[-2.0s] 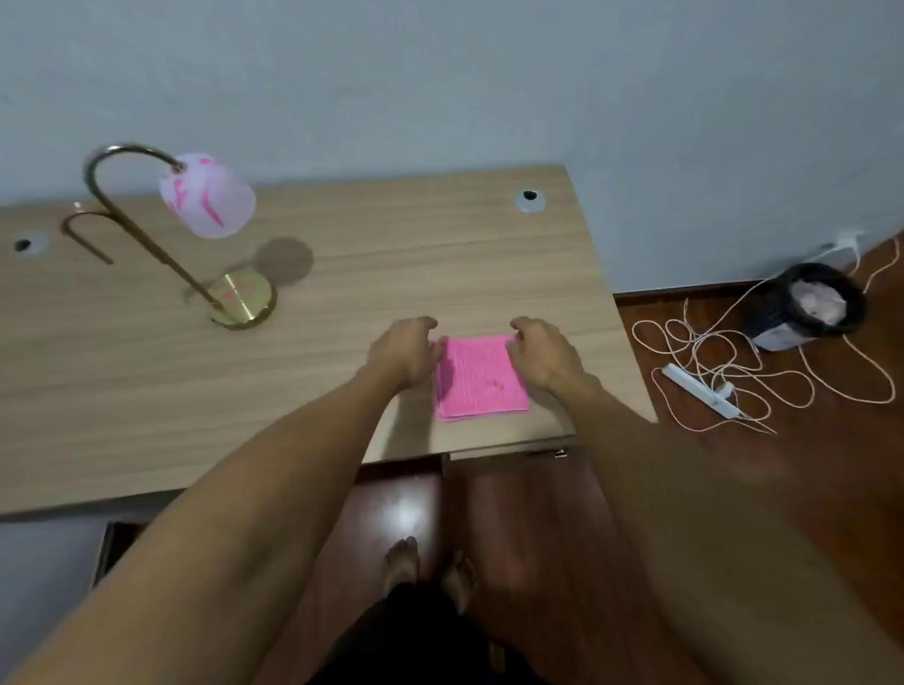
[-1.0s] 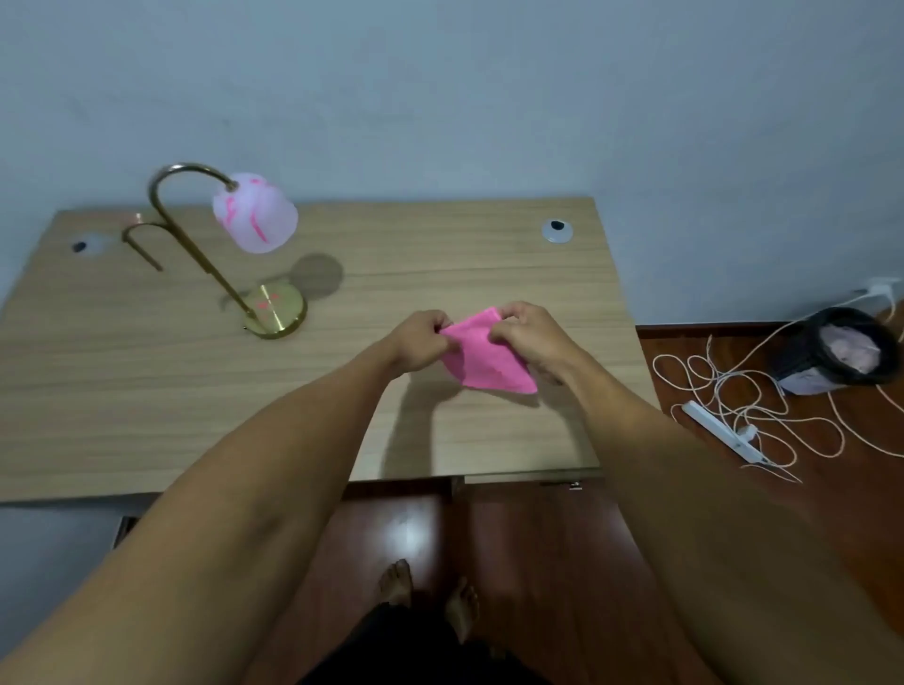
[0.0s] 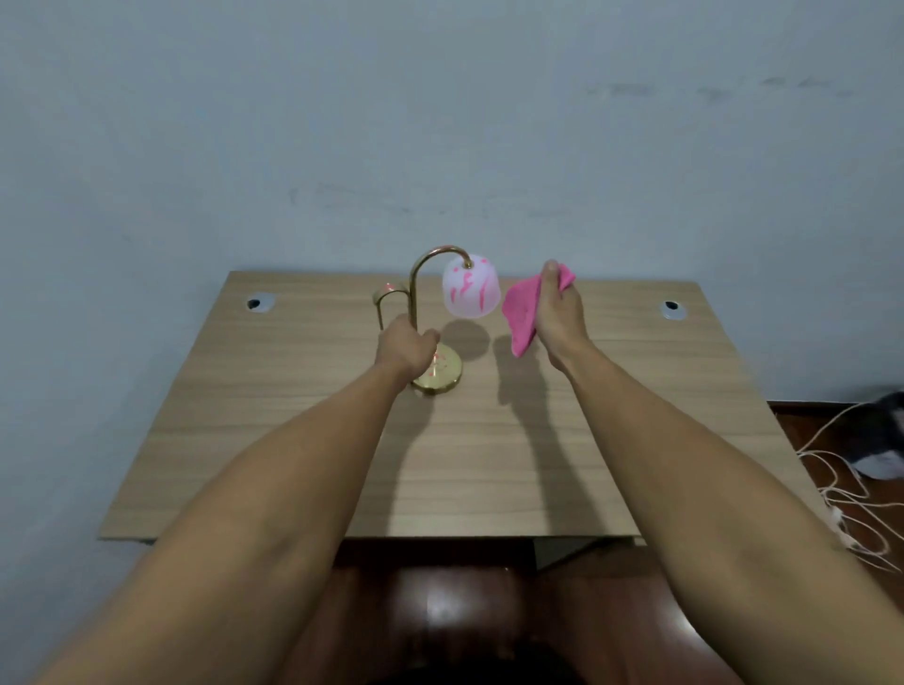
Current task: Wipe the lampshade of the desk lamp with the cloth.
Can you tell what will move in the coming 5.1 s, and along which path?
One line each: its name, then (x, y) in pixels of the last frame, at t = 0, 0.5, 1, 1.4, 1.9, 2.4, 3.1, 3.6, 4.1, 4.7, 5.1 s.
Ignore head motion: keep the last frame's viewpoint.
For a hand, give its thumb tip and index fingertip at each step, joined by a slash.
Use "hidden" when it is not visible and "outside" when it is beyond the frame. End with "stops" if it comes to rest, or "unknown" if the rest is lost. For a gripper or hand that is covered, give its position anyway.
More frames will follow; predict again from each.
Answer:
pink cloth: (528, 305) (476, 248) (487, 252) (490, 252) (477, 281) (463, 271) (467, 278) (465, 280) (489, 334) (488, 282) (485, 348)
left hand: (434, 329)/(416, 332) (418, 292)/(420, 310) (417, 294)/(415, 313) (417, 294)/(416, 317) (417, 297)/(417, 316) stops
right hand: (552, 263)/(525, 294) (483, 250)/(459, 241) (485, 257)/(480, 241) (492, 252)/(467, 246) (453, 319)/(470, 275) (446, 313)/(452, 272) (453, 319)/(460, 273) (450, 317)/(445, 277) (494, 372)/(473, 333) (458, 315)/(486, 281) (478, 351)/(474, 351)

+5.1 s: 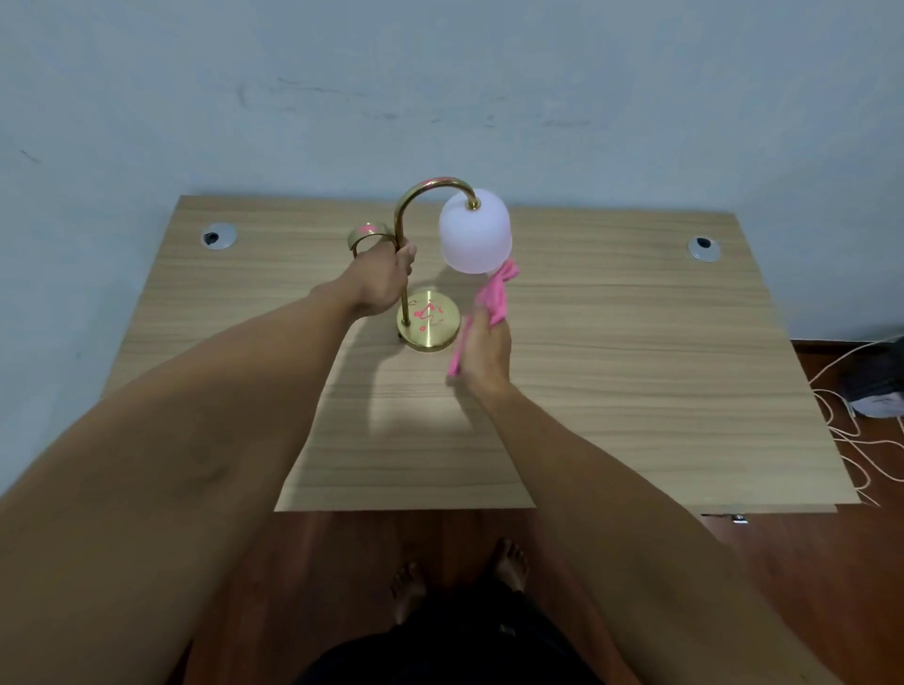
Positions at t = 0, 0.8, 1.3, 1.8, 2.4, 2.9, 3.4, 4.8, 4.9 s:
pink cloth: (489, 305) (485, 303) (494, 219) (460, 227) (504, 258) (492, 225) (484, 270) (507, 280) (505, 289)
right hand: (480, 309)/(474, 306) (492, 290)/(482, 291) (458, 256)/(490, 208) (446, 263)/(458, 209) (505, 250)/(509, 213) (462, 269)/(482, 213) (458, 326)/(448, 276) (514, 237)/(502, 246) (531, 253)/(504, 261)

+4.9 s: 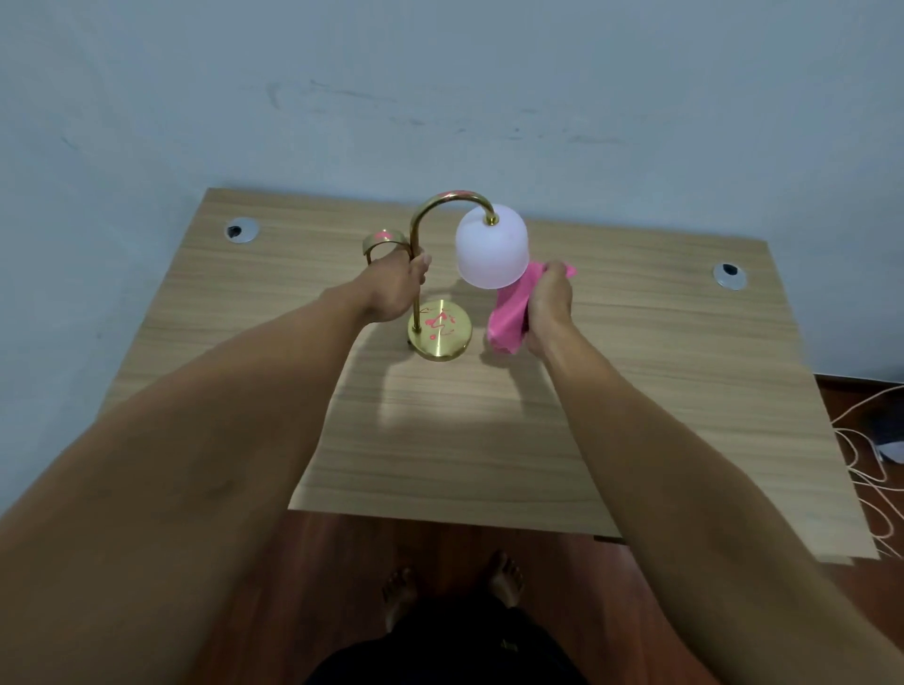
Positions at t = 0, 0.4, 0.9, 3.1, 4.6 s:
pink cloth: (517, 305) (512, 244) (523, 343) (449, 228) (447, 239)
left hand: (425, 257)/(427, 272) (422, 256)/(422, 273) (426, 257)/(428, 271) (417, 282)/(426, 261) (420, 280)/(420, 264)
right hand: (546, 270)/(518, 277) (485, 280)/(502, 231) (561, 315)/(536, 316) (415, 273)/(417, 209) (443, 249)/(460, 180)

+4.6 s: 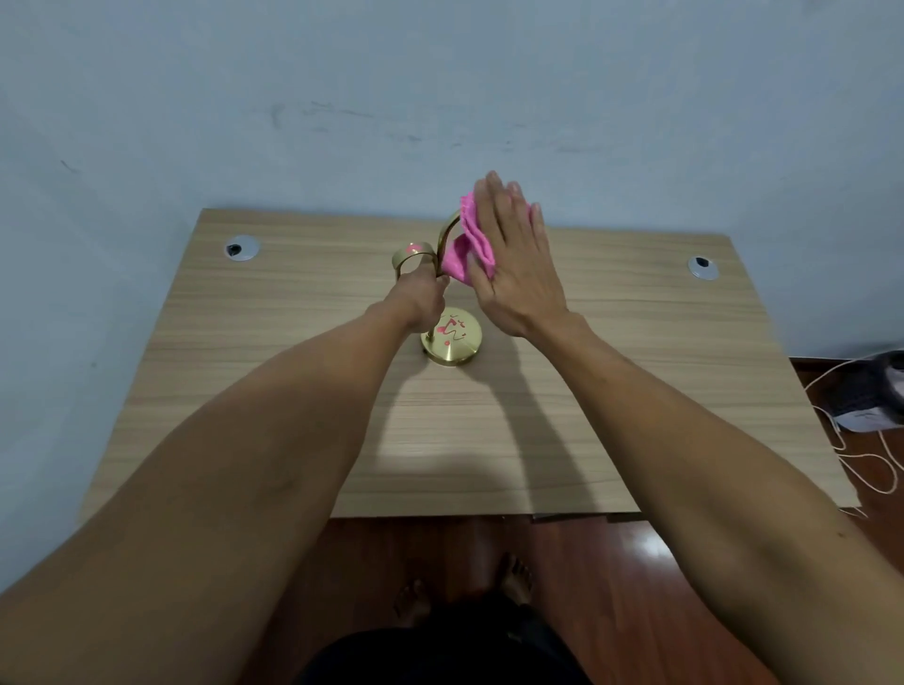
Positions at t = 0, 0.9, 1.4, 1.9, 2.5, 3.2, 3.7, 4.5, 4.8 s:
pink cloth: (476, 240) (474, 247) (498, 262) (468, 274) (501, 233) (480, 316) (424, 267) (432, 266) (433, 272)
left hand: (440, 283)/(436, 269) (455, 268)/(469, 271) (439, 290)/(432, 274) (442, 286)/(438, 284) (431, 309)/(422, 307) (408, 281)/(412, 286) (401, 316)/(411, 303) (414, 312)/(418, 303) (417, 314)/(421, 307)
right hand: (473, 249)/(486, 186) (455, 297)/(448, 237) (552, 243)/(527, 237) (481, 262)/(462, 268) (467, 248)/(462, 205) (494, 305)/(471, 287) (423, 311)/(402, 263) (438, 302)/(408, 259) (443, 310)/(414, 271)

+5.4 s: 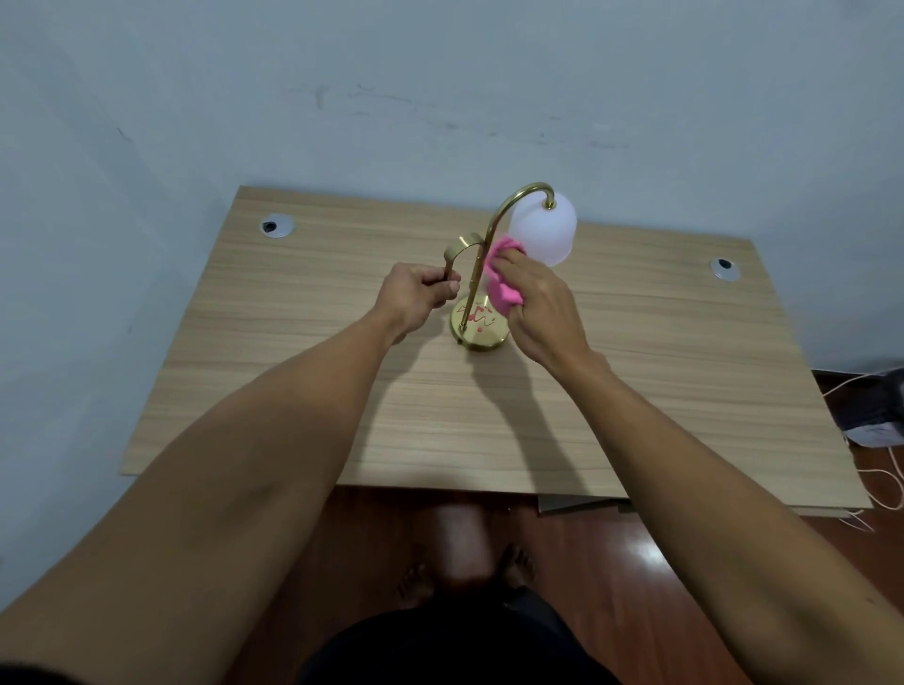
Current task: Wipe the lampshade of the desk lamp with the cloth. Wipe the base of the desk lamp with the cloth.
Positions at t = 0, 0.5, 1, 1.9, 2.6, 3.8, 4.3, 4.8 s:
pink cloth: (503, 274) (474, 242) (525, 332) (503, 295) (499, 298) (512, 300) (508, 310) (511, 304)
left hand: (455, 290)/(455, 282) (455, 292)/(457, 287) (457, 299)/(453, 289) (502, 336)/(450, 313) (493, 329)/(452, 291) (499, 334)/(457, 292) stops
right hand: (517, 287)/(494, 261) (480, 273)/(465, 242) (542, 320)/(534, 302) (492, 295)/(484, 283) (497, 325)/(475, 302) (503, 320)/(486, 298) (496, 342)/(475, 316) (503, 326)/(484, 312)

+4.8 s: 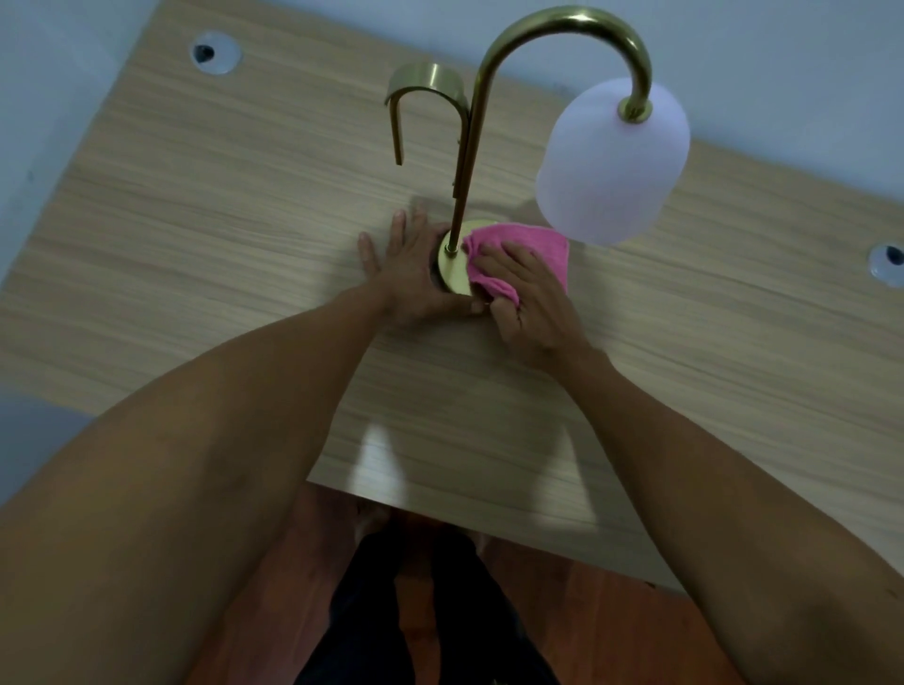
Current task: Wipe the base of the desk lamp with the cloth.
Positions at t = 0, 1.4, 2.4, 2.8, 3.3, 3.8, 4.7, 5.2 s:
pink cloth: (518, 257) (527, 258) (505, 264) (502, 229) (516, 268) (525, 263) (524, 254) (523, 272)
right hand: (492, 293)/(479, 258) (501, 294)/(491, 255) (467, 299)/(460, 269) (475, 260)/(454, 234) (497, 300)/(479, 260) (517, 295)/(493, 262) (495, 296)/(488, 240) (513, 306)/(489, 266)

